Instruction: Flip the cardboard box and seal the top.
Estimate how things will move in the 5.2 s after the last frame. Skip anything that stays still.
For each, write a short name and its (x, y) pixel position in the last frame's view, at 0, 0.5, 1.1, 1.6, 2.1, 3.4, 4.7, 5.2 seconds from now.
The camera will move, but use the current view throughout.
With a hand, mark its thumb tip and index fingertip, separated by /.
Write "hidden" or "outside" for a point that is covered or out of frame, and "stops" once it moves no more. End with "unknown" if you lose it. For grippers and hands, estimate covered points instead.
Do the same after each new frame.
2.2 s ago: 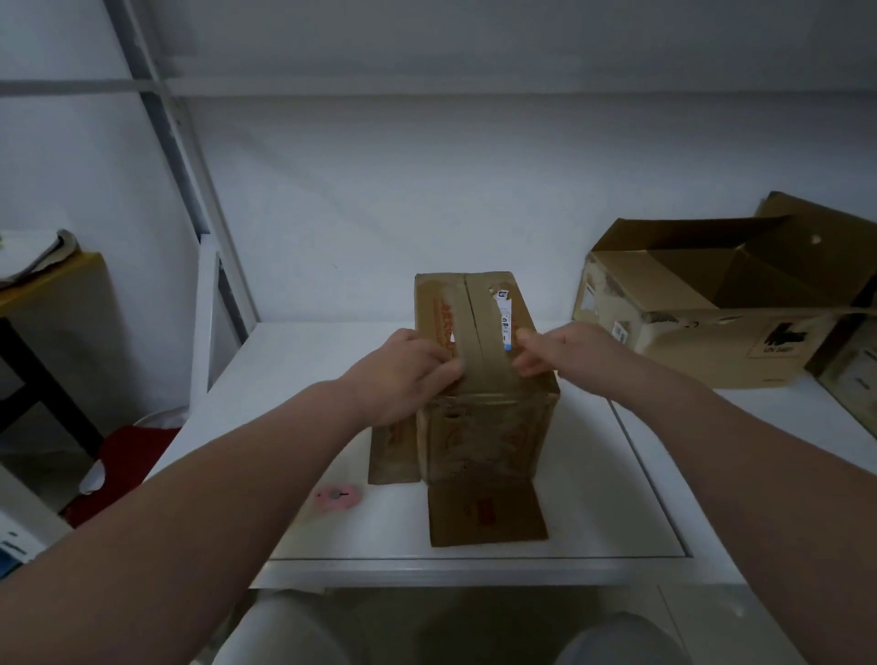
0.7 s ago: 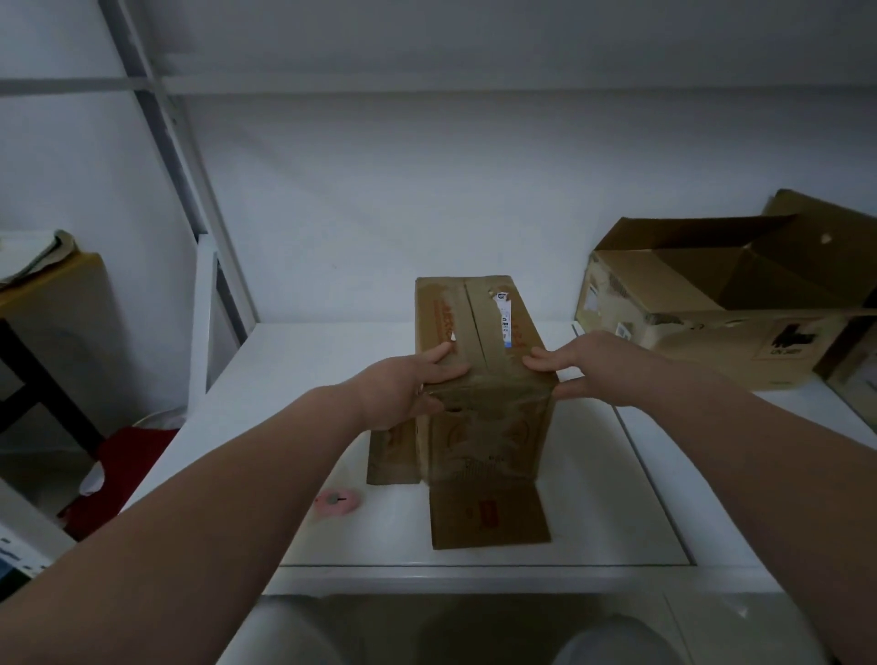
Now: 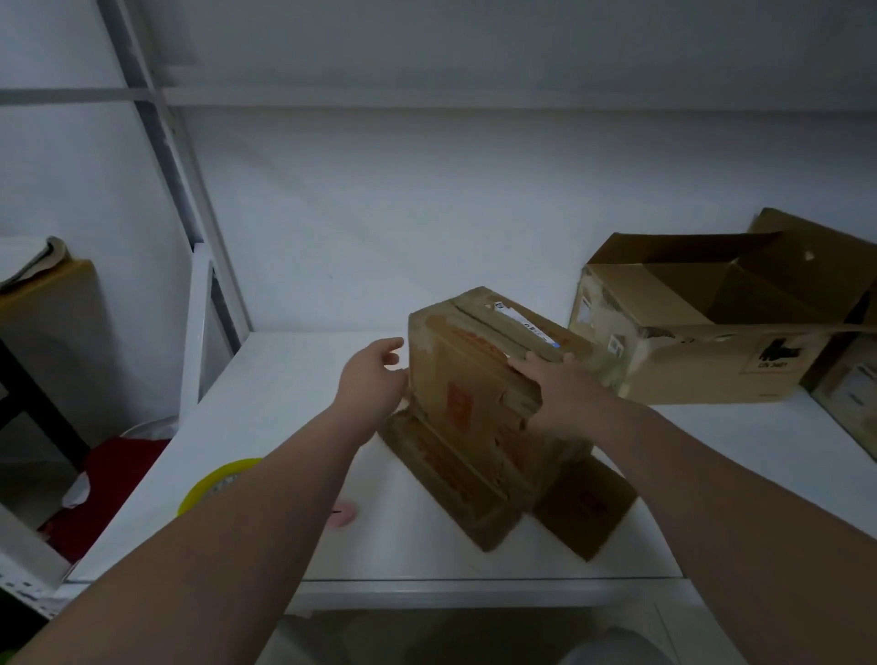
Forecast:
small taped cardboard box: (496, 404) (499, 400) (512, 399) (506, 423) (498, 438) (486, 410) stops
yellow tape roll: (230, 499) (230, 499) (230, 499) (230, 499) (230, 499) (275, 473) (385, 430) (412, 431)
left hand: (404, 368)/(402, 337) (428, 347)/(399, 328) (455, 353)/(457, 367) (456, 358)/(451, 339) (486, 451)/(476, 372) (287, 450)/(299, 431) (362, 380)/(381, 374) (388, 394)/(402, 359)
right hand: (526, 419)/(505, 351) (571, 384)/(590, 339) (530, 344)/(568, 316) (541, 360)/(574, 327) (475, 394)/(486, 354) (378, 441)/(362, 412) (377, 459)/(390, 419) (402, 456)/(418, 429)

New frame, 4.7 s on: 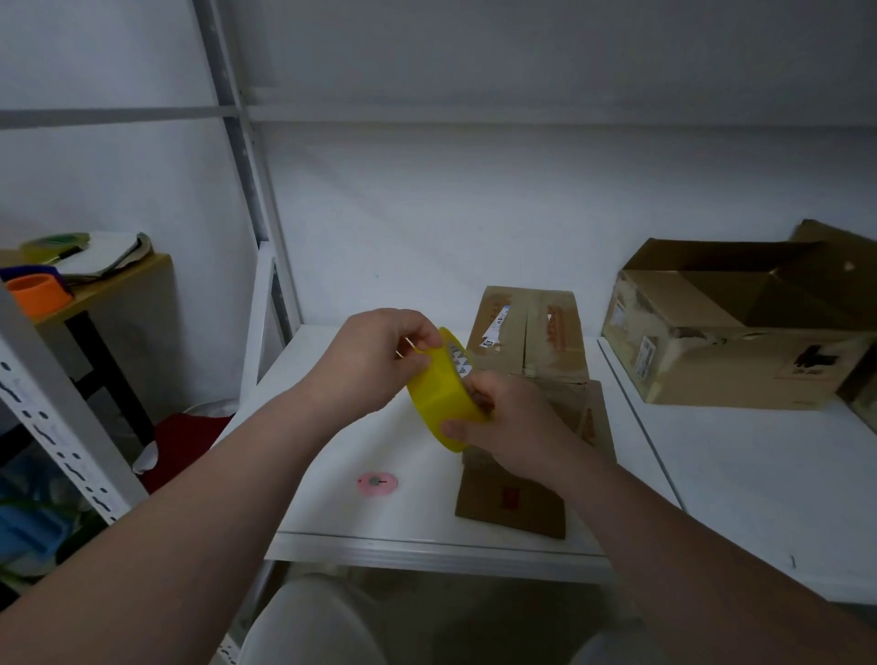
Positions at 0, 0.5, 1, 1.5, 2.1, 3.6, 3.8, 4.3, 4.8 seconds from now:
yellow tape roll: (447, 389) (471, 390) (488, 401) (539, 446) (516, 385) (505, 321) (509, 320) (551, 309) (524, 329)
left hand: (424, 351)/(441, 346) (446, 363)/(458, 336) (425, 351)/(442, 344) (478, 387)/(492, 382) (430, 336)/(447, 345) (426, 316)/(434, 332) (439, 346)/(455, 349) (437, 334)/(444, 343) (437, 357)/(445, 370)
right hand: (434, 420)/(444, 389) (457, 417)/(470, 397) (481, 381)/(481, 391) (539, 362)/(543, 401) (558, 345)/(524, 339) (521, 352)/(532, 316) (517, 345)/(538, 316) (570, 309)/(577, 263) (547, 319)/(533, 269)

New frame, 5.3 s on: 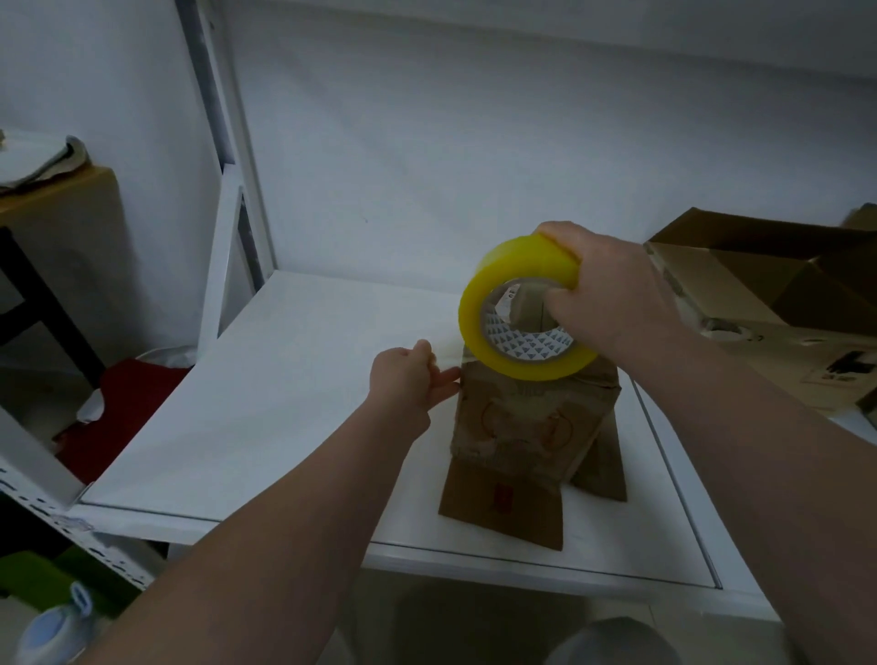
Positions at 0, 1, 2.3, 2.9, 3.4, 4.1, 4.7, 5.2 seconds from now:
small taped cardboard box: (533, 387) (534, 387) (547, 384) (555, 383) (556, 384) (559, 375) (525, 365) (525, 362)
yellow tape roll: (529, 307) (535, 316) (678, 344) (693, 400) (691, 420) (691, 431) (597, 438) (610, 478)
left hand: (429, 352)/(435, 360) (464, 390)/(485, 349) (476, 369)/(490, 322) (491, 380)/(495, 322) (491, 384)/(499, 319) (617, 427)/(637, 362) (554, 365)/(549, 358) (546, 368)/(538, 335)
right hand: (547, 284)/(533, 221) (557, 292)/(545, 229) (695, 319)/(658, 241) (710, 373)/(662, 306) (699, 387)/(660, 330) (702, 409)/(670, 348) (579, 407)/(601, 350) (629, 399)/(616, 447)

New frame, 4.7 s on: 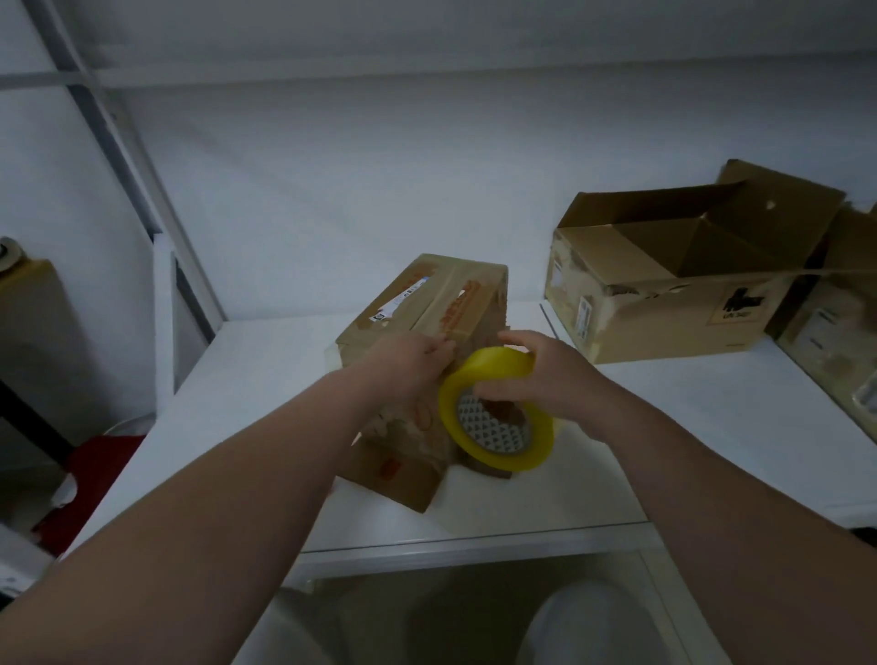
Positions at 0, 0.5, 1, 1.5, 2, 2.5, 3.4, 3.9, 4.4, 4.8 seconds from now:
small taped cardboard box: (425, 359) (432, 357) (430, 354) (435, 350) (447, 352) (450, 358) (450, 358) (450, 358) (450, 358) (445, 391)
yellow tape roll: (496, 409) (519, 441) (498, 462) (489, 472) (480, 477) (397, 459) (380, 463) (382, 478) (312, 464) (305, 492)
small pink cutter: (319, 491) (319, 491) (319, 491) (319, 491) (319, 491) (319, 491) (340, 419) (399, 421) (446, 346) (386, 310)
left hand: (453, 354)/(456, 349) (455, 359)/(449, 332) (463, 360)/(451, 326) (464, 362)/(453, 337) (462, 369)/(460, 324) (354, 345)/(340, 311) (331, 414)/(315, 419) (393, 441)/(368, 412) (356, 443)/(322, 403) (333, 442)/(312, 420)
right hand: (468, 384)/(492, 333) (519, 369)/(525, 414) (491, 388)/(499, 430) (482, 397)/(492, 433) (476, 399)/(479, 432) (398, 397)/(402, 427) (397, 414)/(401, 420) (374, 425)/(371, 421) (428, 340)/(423, 321) (338, 352)/(348, 335)

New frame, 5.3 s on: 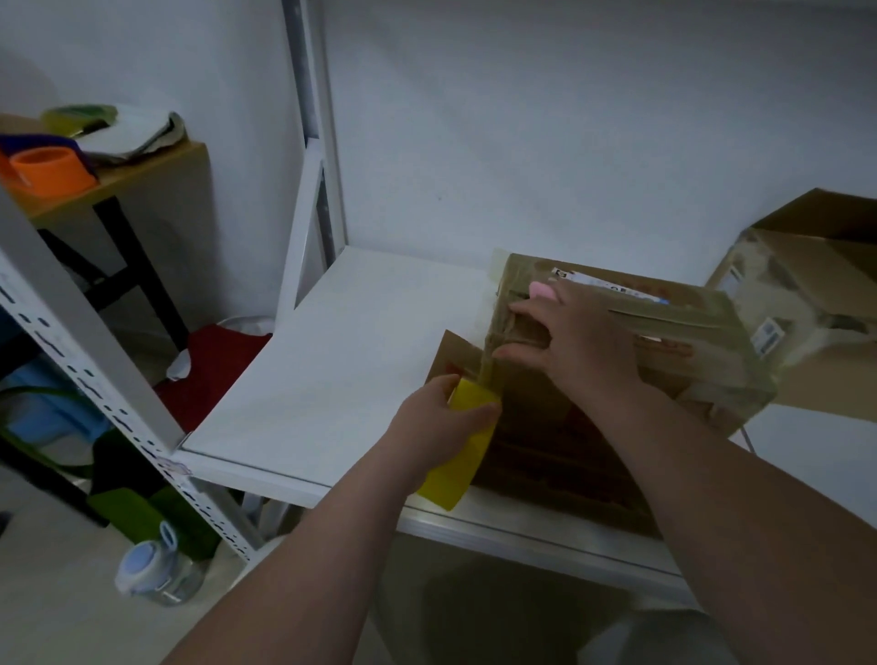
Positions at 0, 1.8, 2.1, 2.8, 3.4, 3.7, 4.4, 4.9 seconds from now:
yellow tape roll: (458, 443) (462, 471) (459, 471) (463, 470) (459, 471) (455, 483) (455, 491) (484, 510)
small pink cutter: (543, 292) (505, 393) (482, 389) (507, 339) (528, 299) (525, 303) (525, 415) (549, 421)
left hand: (499, 396)/(465, 373) (478, 395)/(479, 393) (481, 399)/(479, 394) (483, 396)/(485, 399) (480, 394)/(483, 402) (478, 403)/(479, 406) (462, 411)/(475, 410) (482, 424)/(495, 425)
right hand: (494, 347)/(509, 298) (492, 385)/(509, 400) (478, 380)/(483, 391) (522, 378)/(518, 370) (493, 365)/(513, 310) (483, 373)/(507, 305) (466, 428)/(472, 404) (499, 415)/(493, 437)

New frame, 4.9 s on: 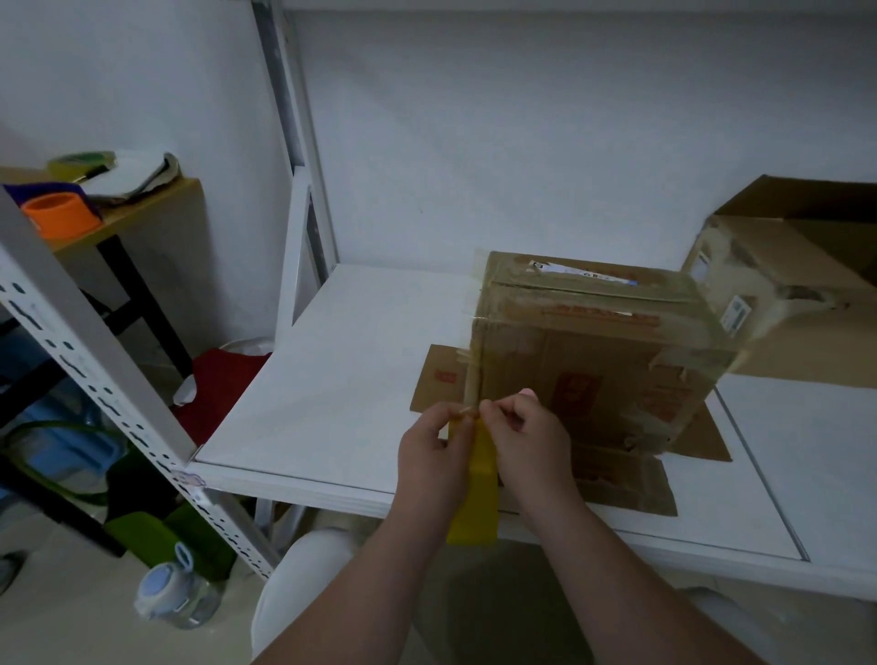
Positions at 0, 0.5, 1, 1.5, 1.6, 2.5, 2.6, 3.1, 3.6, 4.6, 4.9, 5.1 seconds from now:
small taped cardboard box: (592, 359) (592, 359) (592, 359) (592, 359) (592, 359) (592, 359) (592, 359) (592, 355) (594, 350) (567, 339) (576, 346) (585, 357)
yellow tape roll: (474, 480) (476, 480) (480, 472) (469, 471) (467, 472) (320, 413) (321, 414) stops
small pink cutter: (528, 398) (533, 398) (555, 413) (543, 409) (544, 410) (398, 438) (394, 437) (409, 446) stops
left hand: (468, 407)/(481, 407) (466, 397)/(465, 417) (471, 407)/(470, 425) (465, 415)/(458, 433) (464, 416)/(458, 432) (358, 408)/(361, 389) (363, 417)/(365, 395) (421, 380)/(411, 358) (454, 364)/(454, 317) (511, 330)/(524, 270) (532, 350)/(558, 296) (529, 356)/(567, 324)
right hand: (484, 397)/(480, 417) (482, 397)/(484, 423) (494, 404)/(497, 425) (481, 417)/(491, 431) (478, 417)/(489, 428) (389, 435)/(401, 404) (388, 426)/(395, 401) (492, 337)/(504, 270) (461, 346)/(494, 300) (588, 348)/(581, 330) (642, 368)/(630, 336) (635, 374)/(626, 323)

